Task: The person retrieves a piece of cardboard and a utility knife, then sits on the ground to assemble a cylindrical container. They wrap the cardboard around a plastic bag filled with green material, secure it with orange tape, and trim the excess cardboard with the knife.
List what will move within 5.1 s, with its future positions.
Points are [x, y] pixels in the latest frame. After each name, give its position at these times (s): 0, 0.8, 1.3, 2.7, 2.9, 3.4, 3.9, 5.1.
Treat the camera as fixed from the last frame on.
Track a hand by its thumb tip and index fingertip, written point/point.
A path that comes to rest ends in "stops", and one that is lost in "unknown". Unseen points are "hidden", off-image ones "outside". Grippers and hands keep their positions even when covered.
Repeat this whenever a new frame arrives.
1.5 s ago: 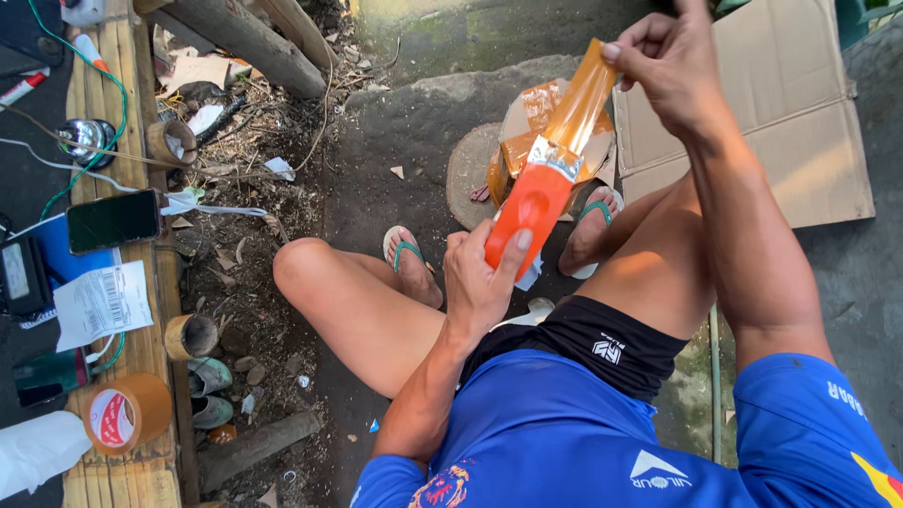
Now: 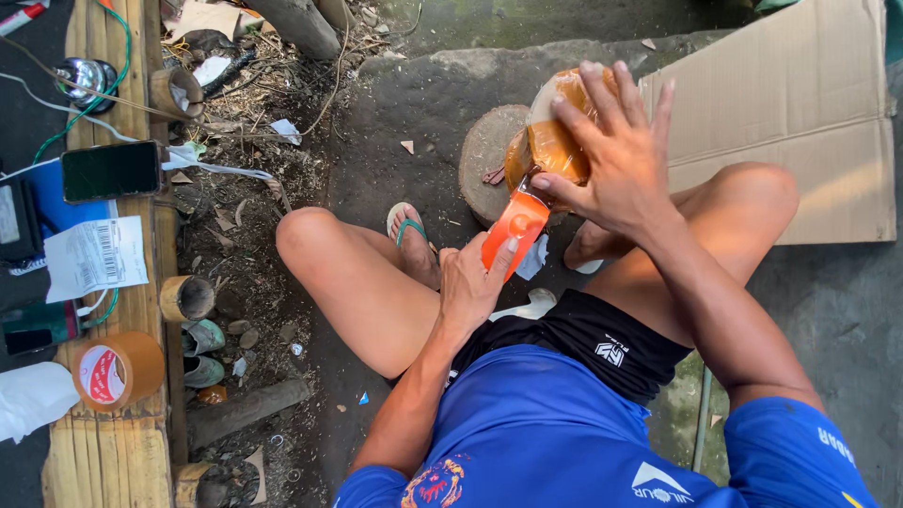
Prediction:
orange tape dispenser with brown tape: [515, 231] [456, 189] [515, 76] [546, 258] [550, 223] [560, 144] [552, 151] [533, 172]
tape-wrapped cardboard cylinder: [562, 138] [570, 128] [583, 133] [574, 130] [574, 130] [574, 130] [573, 139] [559, 137]
left hand: [513, 241]/[507, 240] [461, 203]/[466, 208] [555, 118]/[521, 105] [530, 301]/[512, 281] [533, 260]/[522, 246] [547, 168]/[553, 179] [539, 180]/[545, 185] [516, 196]/[529, 196]
right hand: [536, 171]/[559, 97] [561, 154]/[641, 86] [644, 100]/[630, 68] [588, 187]/[582, 181] [631, 79]/[630, 81] [597, 62]/[597, 75] [596, 53]/[565, 69] [557, 202]/[595, 62]

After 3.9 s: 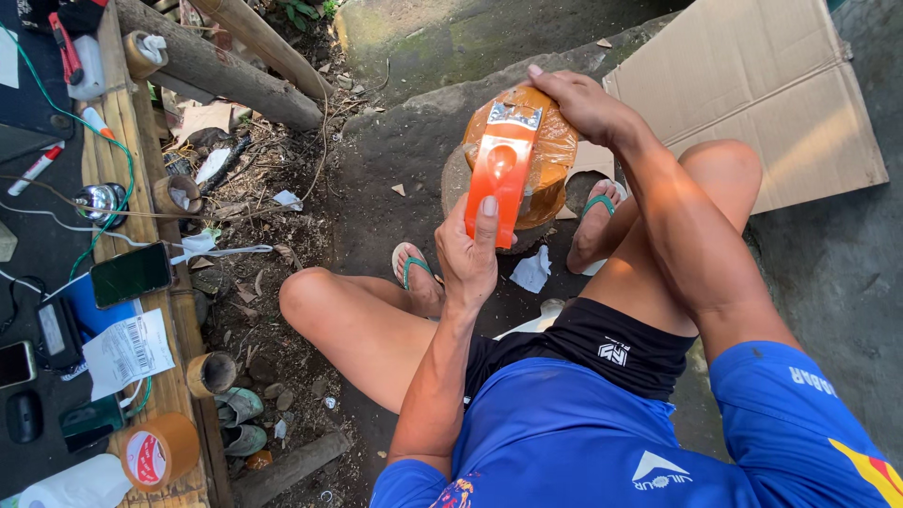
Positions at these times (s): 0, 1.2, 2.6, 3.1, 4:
orange tape dispenser with brown tape: [499, 169] [491, 191] [493, 247] [516, 305] [483, 291]
tape-wrapped cardboard cylinder: [528, 152] [508, 155] [503, 150] [503, 155] [509, 156]
left hand: [490, 198]/[505, 201] [477, 217]/[496, 214] [490, 261]/[484, 271] [516, 313]/[501, 308] [490, 327]/[472, 319]
right hand: [531, 72]/[511, 91] [526, 213]/[526, 80] [493, 188]/[504, 108] [501, 210]/[500, 115] [522, 207]/[540, 142]

